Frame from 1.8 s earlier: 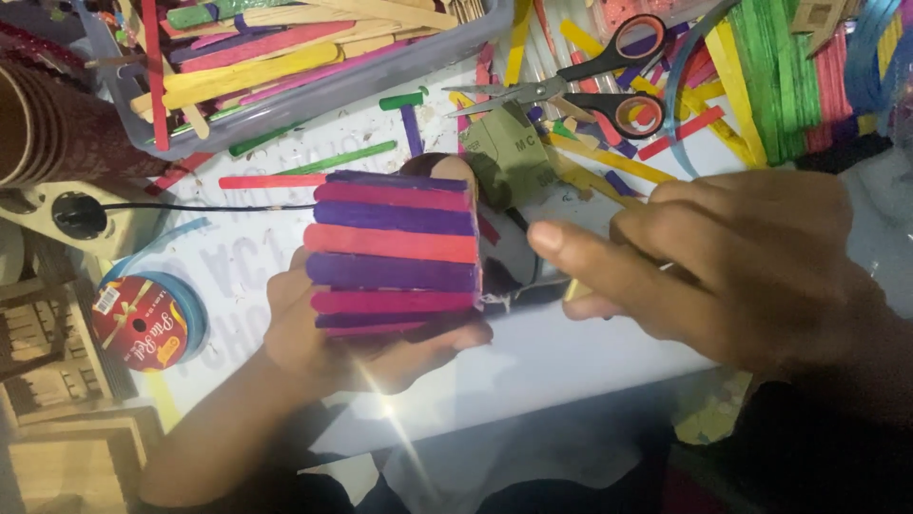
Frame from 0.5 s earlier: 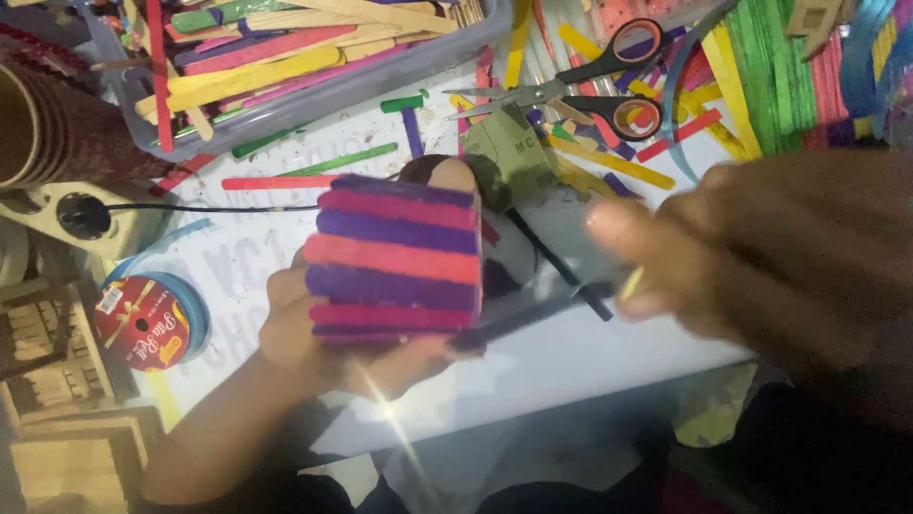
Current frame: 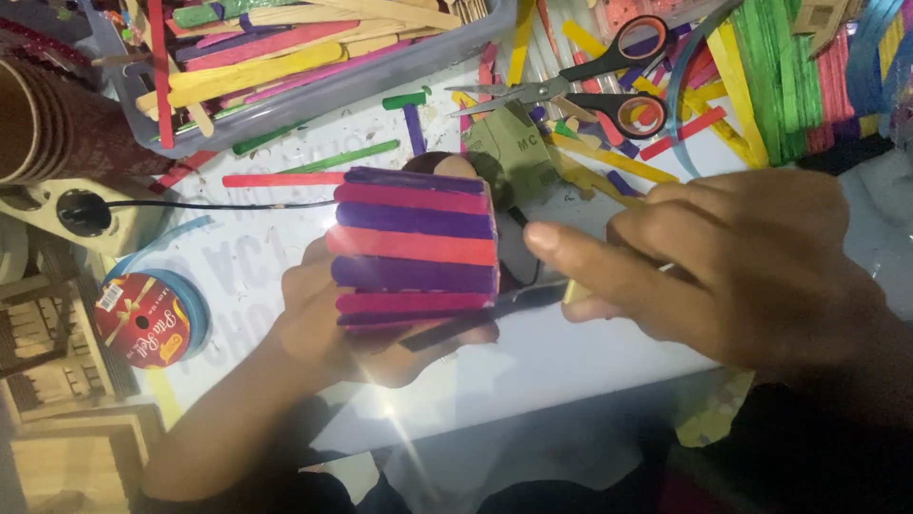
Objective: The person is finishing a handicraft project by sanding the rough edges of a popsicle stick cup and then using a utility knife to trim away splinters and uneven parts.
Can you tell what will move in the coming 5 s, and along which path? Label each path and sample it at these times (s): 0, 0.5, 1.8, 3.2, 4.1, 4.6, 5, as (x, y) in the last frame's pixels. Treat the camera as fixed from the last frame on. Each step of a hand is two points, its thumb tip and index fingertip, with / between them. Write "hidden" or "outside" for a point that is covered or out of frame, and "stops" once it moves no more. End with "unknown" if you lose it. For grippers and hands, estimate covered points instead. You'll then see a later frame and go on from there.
striped popsicle stick cup: (415, 248) (426, 212) (385, 201) (417, 213) (413, 215) (422, 222) (415, 224)
utility knife: (571, 291) (605, 216) (592, 217) (605, 222) (593, 228) (588, 238) (577, 250)
left hand: (494, 328)/(455, 275) (474, 289)/(472, 258) (446, 264)/(424, 251) (487, 297)/(453, 263) (488, 294)/(437, 253) (496, 290)/(451, 256) (491, 297)/(450, 261)
right hand: (570, 298)/(547, 230) (555, 320)/(567, 198) (582, 241)/(564, 174) (590, 214)/(596, 252) (601, 219)/(562, 237) (585, 251)/(548, 252) (566, 231)/(556, 261)

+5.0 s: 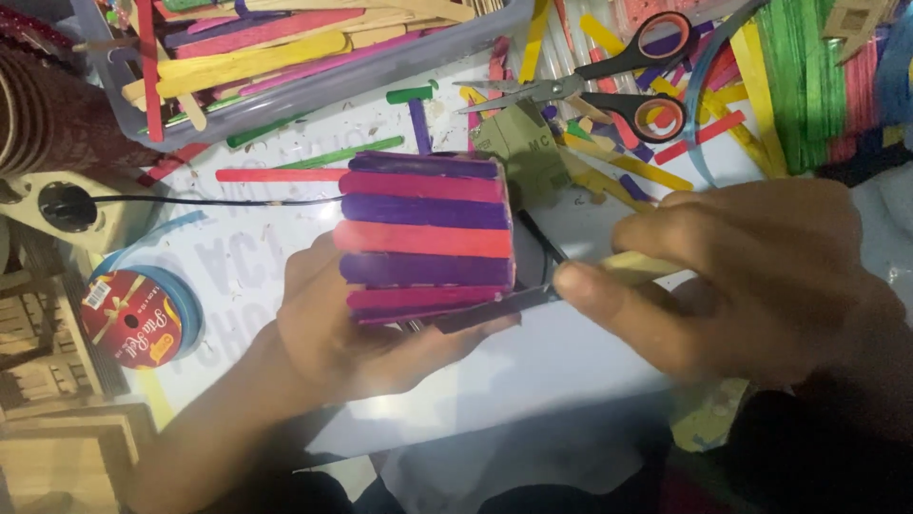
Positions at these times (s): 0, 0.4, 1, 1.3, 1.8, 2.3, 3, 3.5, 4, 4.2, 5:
striped popsicle stick cup: (425, 237) (397, 217) (392, 211) (411, 210) (433, 229) (411, 233) (434, 229) (424, 233) (423, 227) (413, 215) (424, 228)
utility knife: (599, 271) (740, 71) (607, 236) (568, 273) (552, 288) (683, 189) (562, 287) (562, 299) (565, 293) (585, 269) (560, 290)
left hand: (503, 315)/(462, 279) (489, 287)/(447, 266) (465, 277)/(435, 255) (474, 289)/(455, 248) (513, 322)/(454, 268) (492, 320)/(430, 281) (505, 313)/(455, 275) (505, 296)/(465, 270) (497, 320)/(446, 279) (488, 302)/(443, 259) (511, 295)/(468, 270)
right hand: (586, 249)/(578, 283) (700, 98)/(703, 50) (592, 254)/(577, 194) (569, 275)/(549, 238) (553, 258)/(544, 255) (681, 242)/(665, 215) (573, 261)/(559, 258) (558, 284)/(560, 274) (577, 274)/(564, 265) (581, 284)/(570, 240) (563, 275)/(554, 261)

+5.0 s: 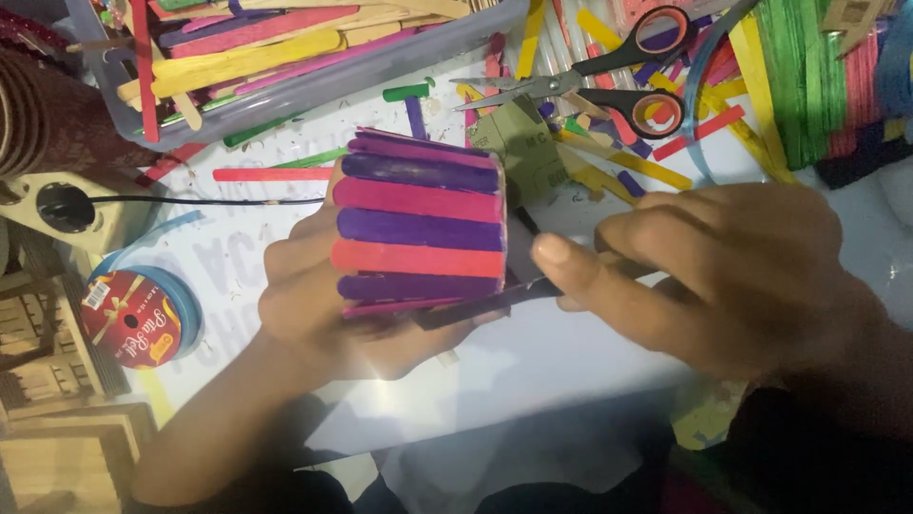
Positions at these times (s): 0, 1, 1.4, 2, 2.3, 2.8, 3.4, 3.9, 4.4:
striped popsicle stick cup: (419, 224) (416, 212) (414, 205) (425, 229) (420, 231) (416, 222) (462, 218) (461, 217) (425, 203)
utility knife: (556, 286) (661, 190) (589, 257) (557, 287) (578, 292) (661, 192) (669, 231) (641, 225) (645, 202)
left hand: (507, 291)/(463, 266) (434, 314)/(436, 225) (455, 299)/(452, 238) (490, 316)/(461, 273) (484, 308)/(456, 279) (484, 298)/(453, 250) (515, 288)/(497, 237) (515, 288)/(497, 211) (480, 270)/(464, 228)
right hand: (560, 271)/(550, 256) (669, 210)/(658, 152) (587, 250)/(591, 214) (575, 270)/(558, 245) (604, 296)/(574, 256) (655, 234)/(641, 198) (585, 224)/(583, 198) (552, 250)/(554, 198) (621, 235)/(569, 154)

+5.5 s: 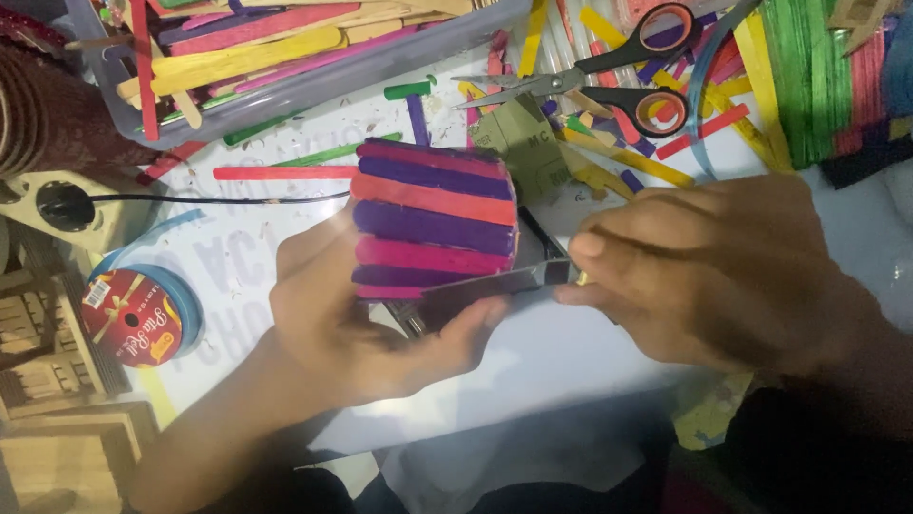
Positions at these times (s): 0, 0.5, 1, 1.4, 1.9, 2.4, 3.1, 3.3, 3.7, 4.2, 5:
striped popsicle stick cup: (434, 220) (451, 236) (441, 220) (443, 229) (442, 228) (440, 217) (446, 228) (453, 232) (446, 227) (442, 235) (393, 201)
utility knife: (573, 273) (570, 291) (587, 263) (575, 291) (574, 282) (578, 280) (585, 272) (567, 292) (585, 265) (565, 289) (619, 187)
left hand: (505, 308)/(454, 250) (516, 317)/(489, 261) (502, 303)/(473, 250) (507, 310)/(481, 275) (493, 301)/(474, 272) (507, 303)/(475, 274) (505, 307)/(473, 274) (512, 316)/(486, 292) (497, 311)/(477, 278) (506, 309)/(476, 278) (459, 264)/(429, 255)
right hand: (556, 288)/(589, 256) (550, 299)/(579, 270) (582, 241)/(610, 231) (559, 293)/(587, 278) (574, 266)/(590, 259) (557, 279)/(590, 272) (589, 248)/(616, 249) (574, 268)/(587, 266) (585, 253)/(604, 235) (572, 274)/(577, 271) (625, 169)/(557, 211)

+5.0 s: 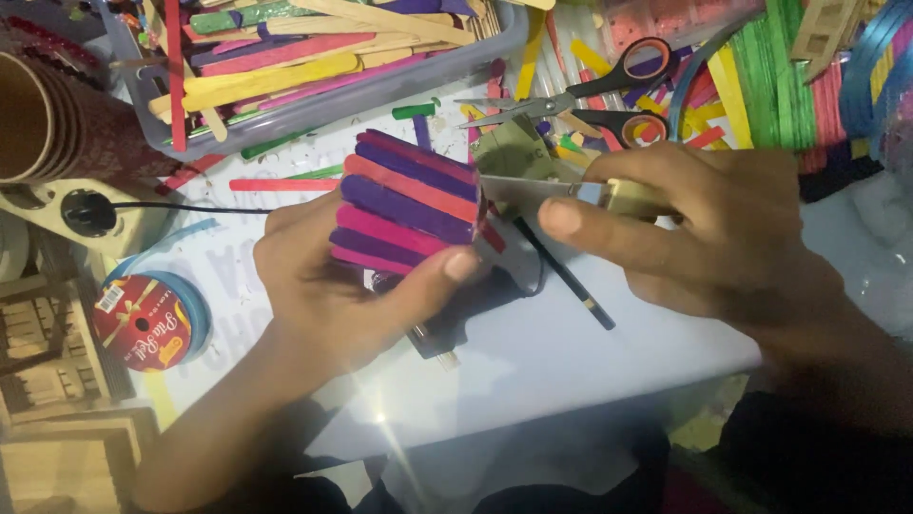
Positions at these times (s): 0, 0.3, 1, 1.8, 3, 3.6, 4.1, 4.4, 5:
striped popsicle stick cup: (408, 203) (404, 193) (402, 180) (400, 189) (436, 199) (429, 203) (440, 204) (452, 207) (439, 214)
utility knife: (606, 196) (619, 200) (633, 191) (663, 202) (562, 269) (570, 276) (583, 269) (580, 275) (631, 265)
left hand: (466, 258)/(439, 252) (458, 261)/(432, 238) (450, 254)/(420, 209) (464, 262)/(434, 211) (491, 289)/(458, 236) (479, 308)/(464, 245) (392, 260)/(363, 311) (415, 273)/(404, 316) (397, 271)/(375, 316)
right hand: (612, 181)/(552, 216) (615, 221)/(621, 161) (622, 213)/(592, 131) (626, 240)/(653, 231) (575, 217)/(545, 221) (587, 220)/(560, 228) (619, 228)/(582, 222) (611, 227)/(575, 221) (636, 256)/(602, 209)

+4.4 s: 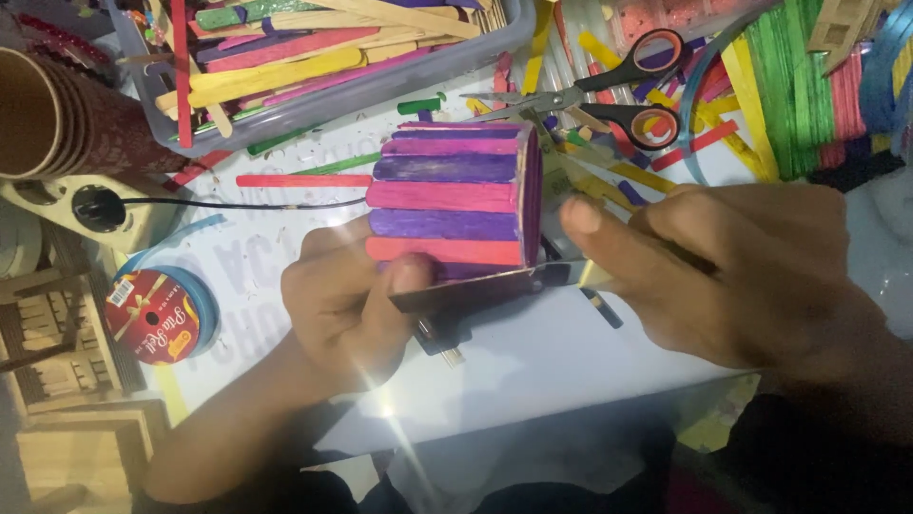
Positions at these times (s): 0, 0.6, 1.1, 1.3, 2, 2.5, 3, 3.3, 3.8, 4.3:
striped popsicle stick cup: (454, 203) (441, 209) (445, 203) (442, 198) (441, 205) (416, 214) (436, 208) (423, 209) (492, 235) (480, 224)
utility knife: (585, 273) (637, 262) (575, 277) (578, 261) (571, 279) (678, 216) (581, 276) (656, 222) (576, 273) (584, 261)
left hand: (415, 270)/(405, 312) (396, 267)/(377, 313) (405, 266)/(427, 311) (393, 248)/(382, 300) (402, 269)/(420, 299) (370, 275)/(358, 319) (399, 276)/(394, 313) (384, 279)/(368, 311) (523, 353)/(516, 273) (529, 327)/(519, 249)
right hand: (617, 224)/(580, 218) (642, 254)/(607, 206) (593, 230)/(563, 221) (595, 202)/(617, 253) (579, 246)/(561, 227) (673, 254)/(647, 156) (610, 216)/(572, 219) (678, 211)/(661, 141) (533, 328)/(551, 187) (559, 252)/(550, 184)

